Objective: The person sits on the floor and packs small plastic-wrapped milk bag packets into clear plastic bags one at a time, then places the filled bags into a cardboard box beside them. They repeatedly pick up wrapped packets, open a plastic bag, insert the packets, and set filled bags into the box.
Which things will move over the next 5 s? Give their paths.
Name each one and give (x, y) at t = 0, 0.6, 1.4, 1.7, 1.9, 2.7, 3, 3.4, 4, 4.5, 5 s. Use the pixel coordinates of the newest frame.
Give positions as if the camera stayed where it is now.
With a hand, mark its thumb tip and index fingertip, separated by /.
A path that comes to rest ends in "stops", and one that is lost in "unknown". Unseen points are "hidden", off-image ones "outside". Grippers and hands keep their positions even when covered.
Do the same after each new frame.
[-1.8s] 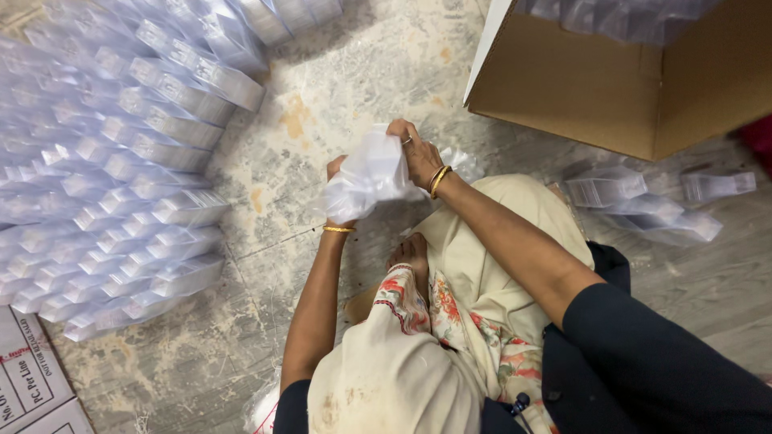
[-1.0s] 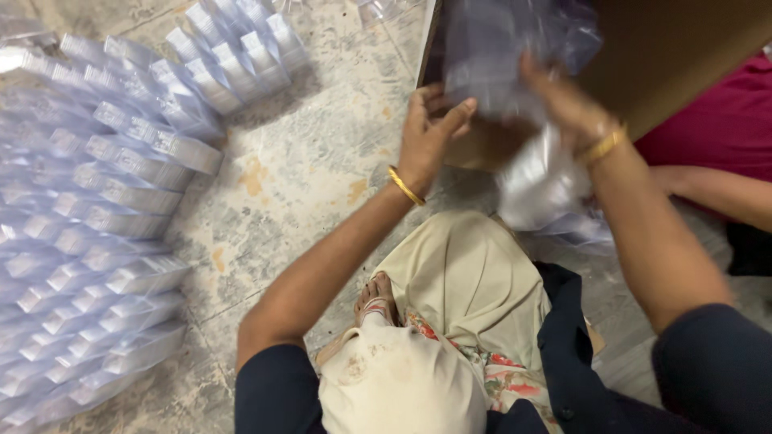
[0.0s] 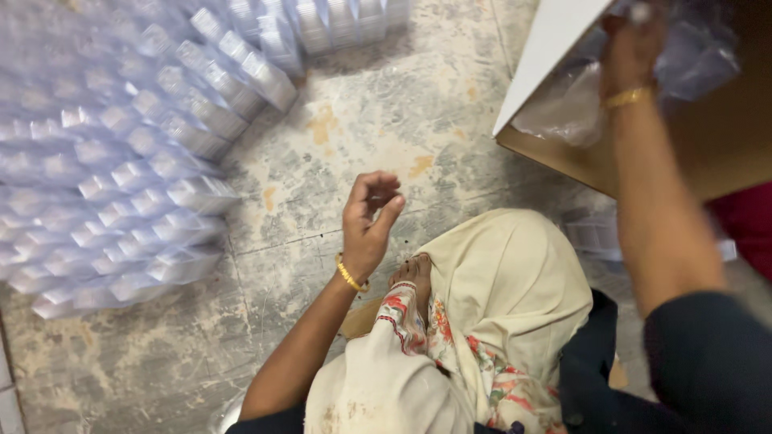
bagged bundle of clear plastic packets: (657, 54) (612, 97) stops
bunch of empty clear plastic bags: (564, 106) (420, 40) hidden hidden hidden (418, 99) (420, 130) (456, 194) (442, 233) (436, 278) (441, 256)
cluster of upright clear packet stacks: (350, 18) (350, 18) hidden hidden hidden (325, 122) (315, 136) stops
stack of clear plastic packets: hidden hidden hidden hidden hidden (323, 164) (314, 180) stops
stack of clear plastic packets: hidden hidden hidden hidden hidden (350, 137) (341, 155) stops
left hand: (399, 199)/(390, 182) (314, 260)/(307, 252) (296, 297)/(295, 292) (296, 309)/(295, 301) (294, 309)/(293, 300) (290, 286)/(284, 279) (269, 255)/(261, 252) (448, 216)/(408, 138) (436, 208)/(428, 186) (444, 254)/(439, 231) (393, 217)/(386, 188)

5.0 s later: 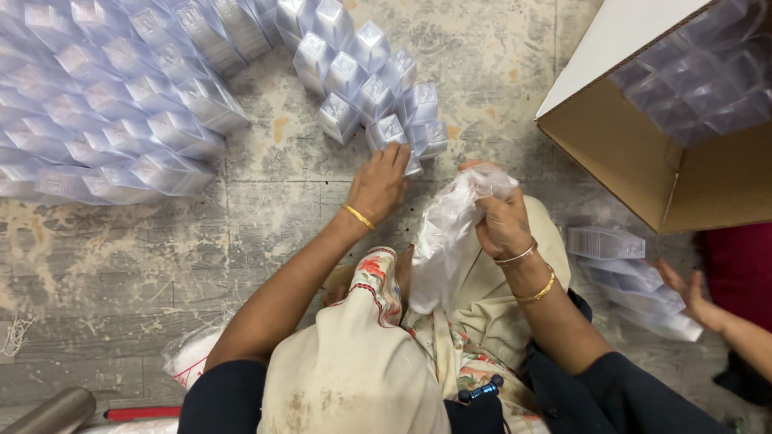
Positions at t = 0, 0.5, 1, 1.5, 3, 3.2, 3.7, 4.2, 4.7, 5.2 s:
bunch of empty clear plastic bags: (449, 229) (445, 241) (434, 242) (428, 257) (447, 235) (451, 236) (430, 261) (456, 265) (425, 243) (442, 234)
stack of clear plastic packets: (404, 163) (397, 169) (389, 177) (380, 186) (380, 186) (380, 186) (380, 186) (380, 186) (377, 192) (245, 172)
stack of clear plastic packets: (339, 118) (339, 118) (339, 118) (339, 118) (319, 142) (367, 182) (370, 183) (373, 183) (376, 183) (230, 161)
single clear plastic bag: hidden hidden hidden (424, 224) (374, 193) hidden hidden hidden (378, 195) (257, 172)
single clear plastic bag: hidden hidden hidden hidden hidden hidden (429, 230) (388, 220) (377, 189) (237, 168)
left hand: (403, 181)/(405, 150) (437, 196)/(421, 169) (436, 191)/(426, 188) (430, 218)/(426, 215) (345, 160)/(314, 122) (368, 203)/(356, 158) (429, 223)/(416, 201) (305, 213)/(333, 168) (379, 203)/(361, 166) (275, 191)/(223, 188)
right hand: (471, 191)/(472, 173) (446, 180)/(451, 178) (447, 175)/(452, 179) (448, 180)/(434, 190) (455, 183)/(462, 172) (455, 180)/(463, 170) (443, 202)/(431, 204) (430, 194)/(428, 193) (405, 174)/(415, 160) (470, 171)/(463, 169)

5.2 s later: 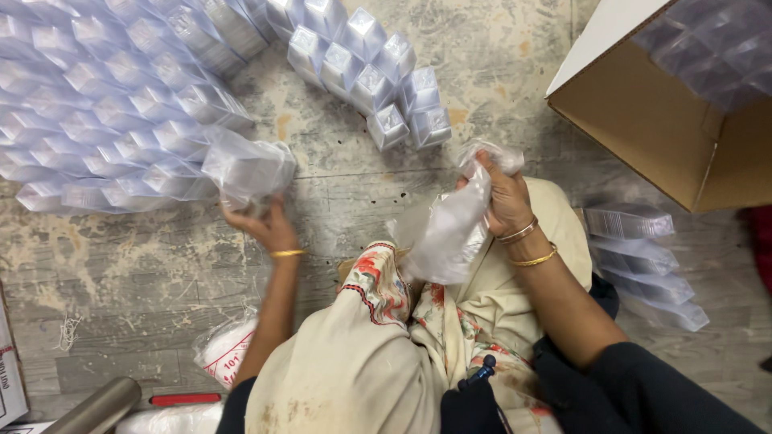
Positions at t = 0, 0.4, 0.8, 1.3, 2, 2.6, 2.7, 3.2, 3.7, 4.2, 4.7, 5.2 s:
bunch of empty clear plastic bags: (452, 223) (464, 248) (455, 240) (435, 237) (461, 257) (414, 218) (418, 213) (422, 209) (439, 229) (448, 233) (457, 279) (422, 235)
stack of clear plastic packets: (387, 127) (392, 124) (378, 164) stops
stack of clear plastic packets: (372, 89) (372, 89) (372, 89) (372, 89) (372, 89) (372, 89) (372, 89) (361, 110) (334, 130) (379, 162) stops
single clear plastic bag: hidden hidden hidden (431, 214) (399, 235) (371, 166) stops
single clear plastic bag: hidden hidden hidden hidden hidden hidden hidden hidden hidden (411, 241) (428, 251) (377, 168)
left hand: (286, 188)/(236, 188) (396, 145)/(375, 109) (391, 171)/(374, 138) (420, 178)/(414, 177) (366, 204)/(367, 196) (349, 143)/(337, 122) (349, 119)/(330, 92) (359, 121)/(351, 86) (355, 136)/(314, 101) (376, 184)/(364, 127) (402, 213)/(398, 210) (358, 147)/(353, 140)
right hand: (479, 156)/(472, 154) (448, 178)/(454, 176) (456, 171)/(454, 168) (448, 175)/(452, 167) (437, 188)/(441, 186) (405, 156)/(418, 137) (417, 160)/(423, 140) (447, 164)/(449, 151) (458, 153)/(458, 151) (464, 152)/(458, 155) (450, 176)/(433, 187) (405, 156)/(396, 155)

